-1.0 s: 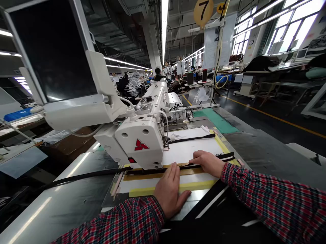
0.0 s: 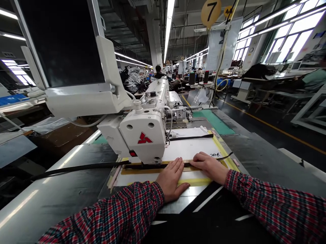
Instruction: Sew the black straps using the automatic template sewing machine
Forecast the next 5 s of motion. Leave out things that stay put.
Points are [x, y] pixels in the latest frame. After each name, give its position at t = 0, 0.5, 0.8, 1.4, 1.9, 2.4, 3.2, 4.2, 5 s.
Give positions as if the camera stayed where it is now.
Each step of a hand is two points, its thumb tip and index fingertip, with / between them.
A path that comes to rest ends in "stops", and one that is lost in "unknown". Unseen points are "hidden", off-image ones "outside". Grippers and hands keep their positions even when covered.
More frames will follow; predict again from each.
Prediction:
black fabric strap: [186, 165] [189, 166] [188, 165] [180, 168] [175, 166] [166, 167] [153, 169] [156, 166] [148, 169]
left hand: [190, 187]/[187, 164] [195, 187]/[191, 165] [194, 188]/[190, 164] [156, 186]/[156, 167] [148, 187]/[150, 168] [135, 186]/[141, 168] [119, 182]/[127, 169] [182, 182]/[182, 165] [186, 194]/[185, 171]
right hand: [195, 164]/[190, 166] [195, 170]/[193, 168] [196, 170]/[194, 170] [196, 170]/[193, 173] [189, 171]/[188, 172] [178, 171]/[176, 173] [170, 170]/[165, 171] [188, 170]/[189, 171] [192, 171]/[192, 170]

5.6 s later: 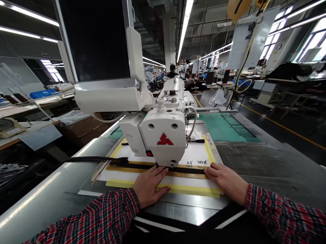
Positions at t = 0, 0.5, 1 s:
black fabric strap: [161, 168] [153, 168] [143, 168]
left hand: [169, 189]/[169, 170] [156, 188]/[159, 169] [143, 184]/[149, 168]
right hand: [210, 179]/[207, 178] [199, 178]/[197, 177] [186, 176]/[186, 178]

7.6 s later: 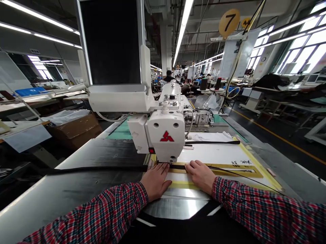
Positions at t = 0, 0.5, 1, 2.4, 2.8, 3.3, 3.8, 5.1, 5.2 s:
black fabric strap: [216, 169] [216, 168] [215, 168] [208, 168] [196, 167] [186, 166] [194, 163] stops
left hand: [172, 180]/[171, 166] [172, 180]/[171, 166] [172, 180]/[170, 165] [168, 180]/[167, 165] [158, 179]/[160, 165] [150, 178]/[154, 163] [185, 178]/[188, 165] [193, 175]/[193, 165] [193, 176]/[194, 165]
right hand: [188, 172]/[189, 173] [189, 171]/[187, 169] [188, 173]/[188, 172] [197, 172]/[198, 172] [187, 172]/[189, 172] [180, 168]/[178, 168] [201, 161]/[198, 164] [205, 165]/[202, 167] [204, 167]/[203, 168]

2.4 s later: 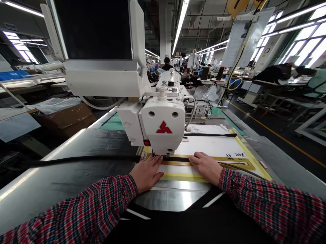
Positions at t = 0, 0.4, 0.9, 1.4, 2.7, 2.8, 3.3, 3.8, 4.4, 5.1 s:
black fabric strap: [205, 161] [192, 160] [182, 159] [187, 157] [186, 158] [186, 158] [186, 158] [186, 158] [184, 158] [180, 160]
left hand: [163, 173]/[163, 158] [153, 173]/[155, 158] [144, 171]/[149, 157] [181, 172]/[184, 159] [189, 169]/[190, 158] [190, 169]/[190, 158] [198, 172]/[200, 159] [198, 174]/[198, 159] [165, 177]/[167, 163] [157, 175]/[160, 158]
right hand: [193, 165]/[194, 165] [183, 165]/[185, 165] [176, 161]/[174, 162] [197, 154]/[195, 157] [202, 158]/[198, 161] [201, 160]/[199, 162] [199, 162]/[198, 161] [203, 163]/[203, 163] [206, 164]/[205, 165] [199, 164]/[198, 165]

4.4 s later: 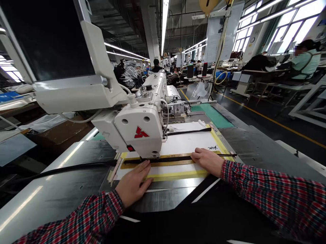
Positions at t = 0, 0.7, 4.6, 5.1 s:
black fabric strap: [177, 159] [171, 161] [103, 177] [103, 177]
left hand: [155, 180]/[157, 166] [148, 179]/[150, 162] unknown
right hand: [195, 161]/[196, 162] [189, 162]/[189, 164] unknown

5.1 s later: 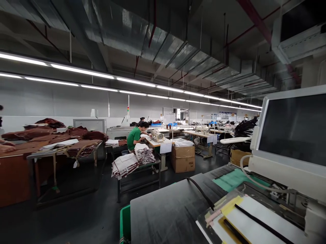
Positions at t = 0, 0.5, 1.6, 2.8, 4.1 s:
black fabric strap: [238, 234] hidden outside outside outside

